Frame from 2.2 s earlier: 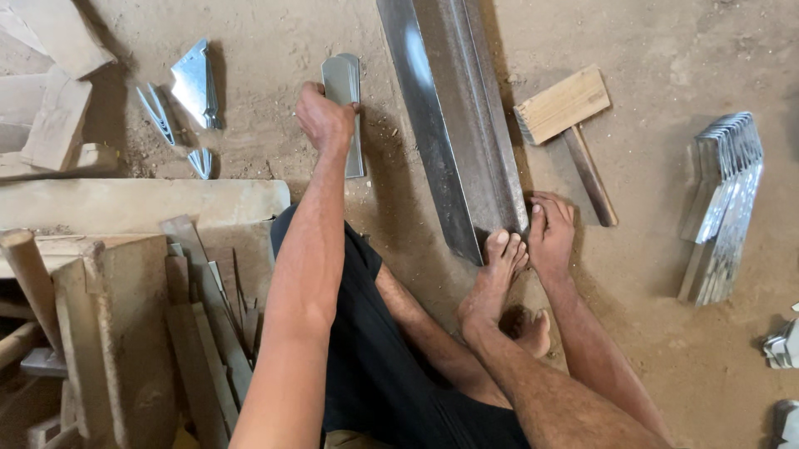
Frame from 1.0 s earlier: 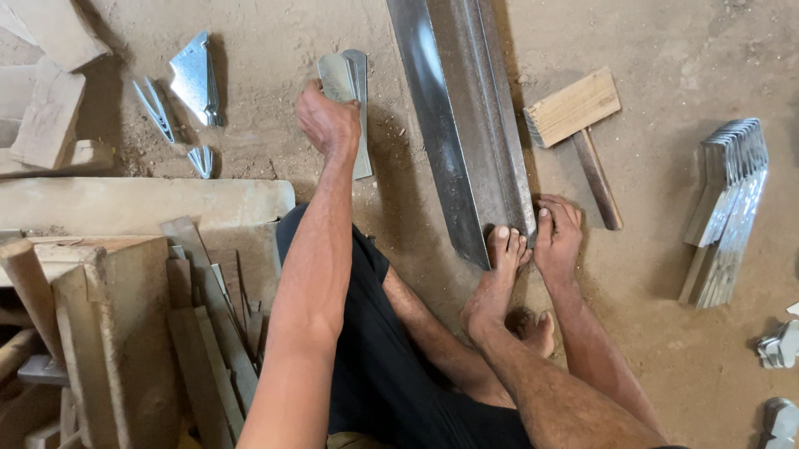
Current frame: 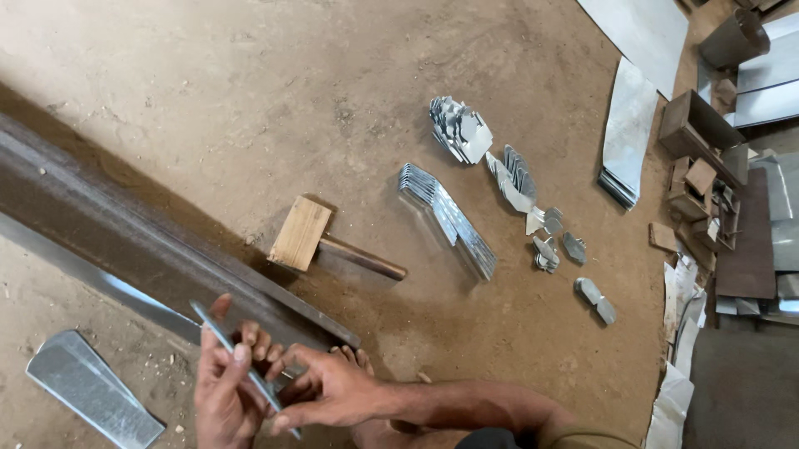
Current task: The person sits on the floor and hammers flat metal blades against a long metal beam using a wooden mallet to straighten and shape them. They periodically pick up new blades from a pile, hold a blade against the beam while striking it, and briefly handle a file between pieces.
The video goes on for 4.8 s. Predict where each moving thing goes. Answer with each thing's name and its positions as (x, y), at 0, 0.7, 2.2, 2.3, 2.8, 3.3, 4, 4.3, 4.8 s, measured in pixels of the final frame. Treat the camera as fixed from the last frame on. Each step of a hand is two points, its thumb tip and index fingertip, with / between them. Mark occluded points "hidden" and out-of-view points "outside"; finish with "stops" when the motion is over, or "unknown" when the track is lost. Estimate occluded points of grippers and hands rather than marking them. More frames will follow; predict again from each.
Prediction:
bunch of round-tipped metal blades: (246, 369) (261, 352) (264, 352) (264, 352) (261, 350) (256, 348) (304, 359) (218, 355) (222, 362)
left hand: (244, 347)/(227, 296) (264, 347)/(238, 296) (272, 353)/(239, 310) (272, 353)/(239, 310) (271, 353)/(238, 309) (265, 346)/(220, 328) (280, 363)/(250, 358) (209, 354)/(146, 349) (198, 358)/(142, 356)
right hand: (280, 420)/(273, 379) (298, 410)/(281, 366) (297, 418)/(280, 368) (297, 418)/(281, 368) (300, 418)/(284, 368) (319, 389)/(311, 372) (306, 376)/(282, 366) (291, 393)/(297, 385) (295, 383)/(287, 366)

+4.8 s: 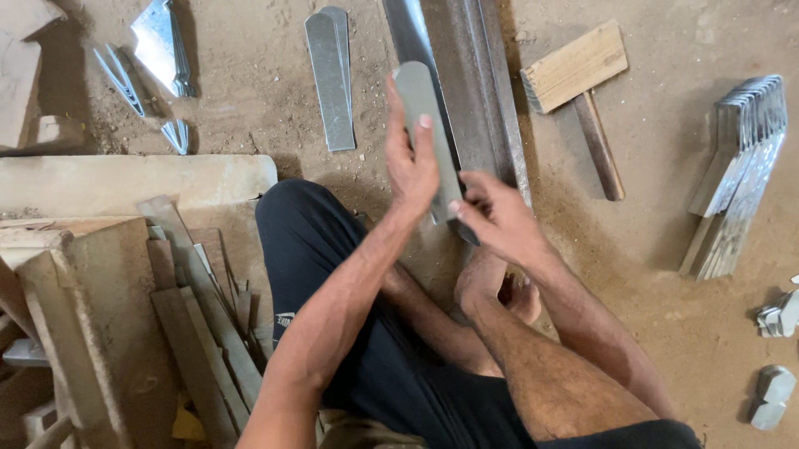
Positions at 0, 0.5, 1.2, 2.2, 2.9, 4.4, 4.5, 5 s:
bunch of round-tipped metal blades: (428, 140) (419, 122) (419, 110) (433, 106) (403, 101) (442, 112) stops
wooden mallet: (583, 94) (583, 94) (583, 94) (583, 94) (583, 94) (709, 206) (759, 335) (688, 196)
left hand: (417, 119)/(381, 80) (404, 97)/(370, 58) (410, 84)/(374, 44) (444, 147)/(419, 96) (423, 159)/(403, 111) (452, 160)/(436, 116) stops
right hand: (464, 207)/(467, 188) (477, 193)/(478, 174) (483, 189)/(483, 172) (466, 174)/(468, 171) (524, 157)/(536, 141) (647, 286)/(663, 257) (720, 332)/(749, 312) (634, 265)/(643, 260)

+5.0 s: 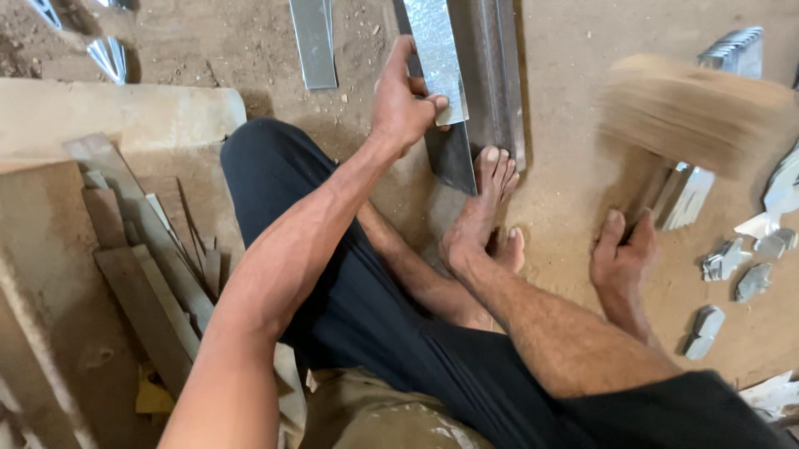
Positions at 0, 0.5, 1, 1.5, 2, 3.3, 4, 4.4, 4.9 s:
bunch of round-tipped metal blades: (436, 44) (449, 97) (448, 102) (449, 112) stops
wooden mallet: (674, 143) (608, 112) (600, 141) (570, 67) (664, 51) hidden hidden (731, 234) hidden
left hand: (444, 105)/(431, 51) (453, 159)/(441, 116) (451, 170)/(436, 127) (438, 70)/(435, 69) (437, 73)/(431, 64) (439, 73)/(435, 66) stops
right hand: (616, 213)/(622, 210) (642, 177)/(664, 156) (594, 215)/(605, 219) (566, 142)/(533, 165) (628, 173)/(605, 184) (685, 214)/(646, 201) (632, 218)/(602, 207) (650, 212)/(617, 200) (644, 168)/(610, 168)

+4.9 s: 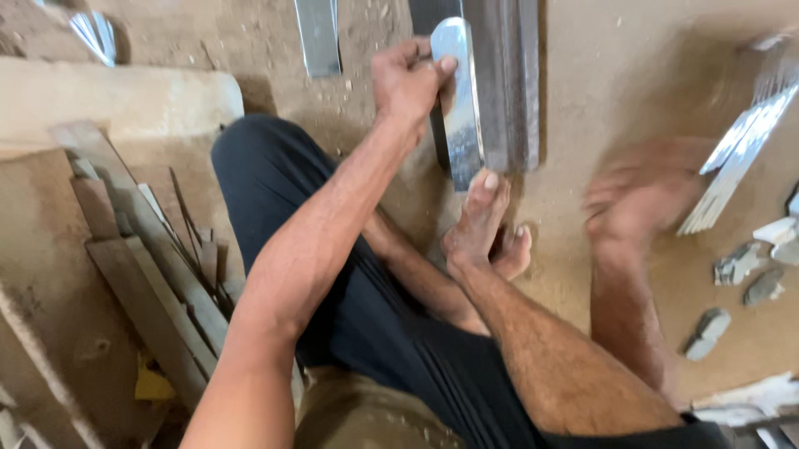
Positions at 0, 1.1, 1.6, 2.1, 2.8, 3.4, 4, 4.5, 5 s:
bunch of round-tipped metal blades: (461, 105) (448, 57) (453, 64) (451, 60) (527, 15) (559, 87) (538, 82) (421, 30) (441, 39)
wooden mallet: hidden hidden (739, 253) (621, 109) (597, 107) (597, 107) (597, 107) (587, 106) (563, 126)
left hand: (453, 59)/(451, 54) (457, 86)/(449, 77) (459, 77)/(449, 68) (459, 80)/(447, 71) (479, 88)/(487, 61) (479, 109)/(487, 71) (472, 98)/(489, 78) (427, 79)/(413, 49) (448, 80)/(434, 58)
right hand: (665, 171)/(628, 168) (748, 235)/(705, 230) (668, 239)/(648, 204) (527, 205)/(528, 208) (581, 146)/(654, 101) (508, 91)/(515, 89) (499, 87)/(502, 76) (552, 164)/(584, 146) (549, 206)/(552, 203)

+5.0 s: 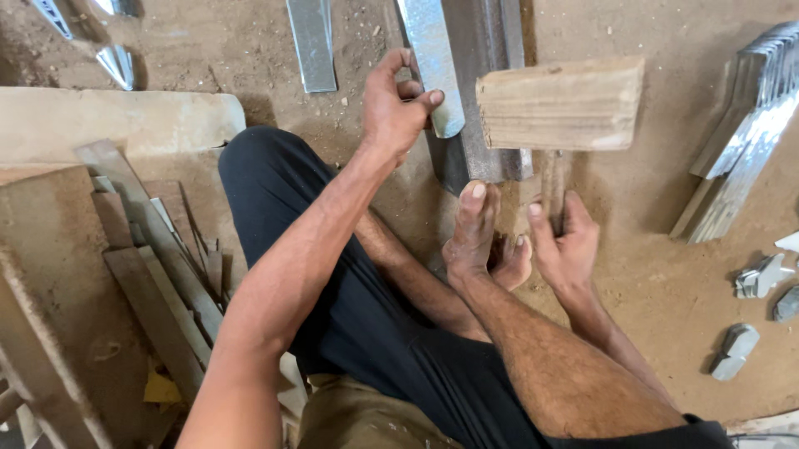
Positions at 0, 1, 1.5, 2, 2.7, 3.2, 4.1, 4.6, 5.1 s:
bunch of round-tipped metal blades: (432, 55) (444, 88) (449, 111) stops
wooden mallet: (558, 135) (657, 115) (630, 114) (664, 7) hidden hidden (542, 116) (745, 185) (677, 147)
left hand: (440, 94)/(426, 73) (446, 125)/(433, 100) (443, 84)/(428, 60) (441, 48)/(438, 45) (442, 51)/(441, 53) stops
right hand: (548, 214)/(552, 211) (584, 192)/(576, 202) (576, 172)/(572, 176) (656, 147)/(625, 146) (597, 187)/(590, 172) (619, 205)/(601, 186) (571, 201)/(546, 192) (704, 191)/(645, 177) (643, 130)/(601, 142)

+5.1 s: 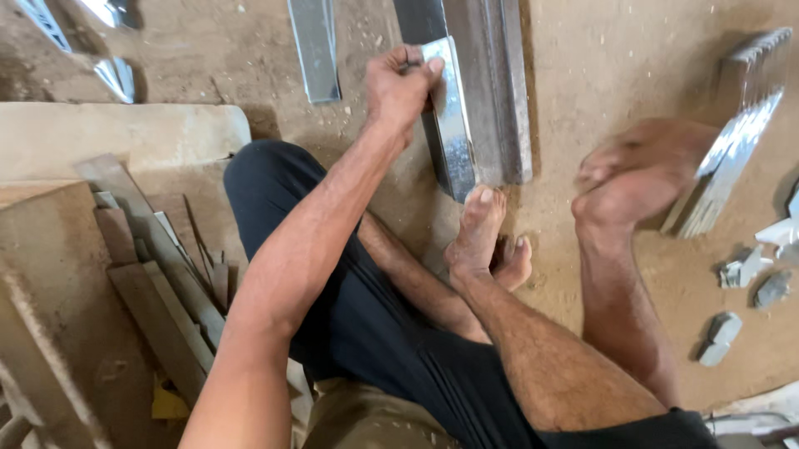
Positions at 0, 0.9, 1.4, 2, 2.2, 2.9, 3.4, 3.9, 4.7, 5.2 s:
bunch of round-tipped metal blades: (451, 117) (437, 85) (438, 84) (543, 154) (520, 124) (441, 21) (445, 32) (452, 30) (466, 104) (465, 101)
wooden mallet: (672, 150) (591, 105) (585, 110) (577, 118) (577, 118) (577, 118) (600, 148) (650, 211) (559, 147) (531, 50)
left hand: (440, 62)/(436, 64) (438, 93)/(431, 82) (442, 93)/(435, 81) (485, 141)/(490, 126) (575, 196)/(608, 219) outside outside/(441, 4) (449, 10)/(439, 11) (462, 104)/(445, 102) (463, 101)/(450, 98)
right hand: (639, 134)/(597, 145) (547, 174)/(548, 189) (641, 212)/(598, 206) (618, 178)/(578, 167) (544, 168)/(527, 154) (544, 151)/(585, 128) (561, 215)/(561, 220) (557, 232)/(553, 213) (558, 215)/(559, 223) (557, 158)/(569, 161)

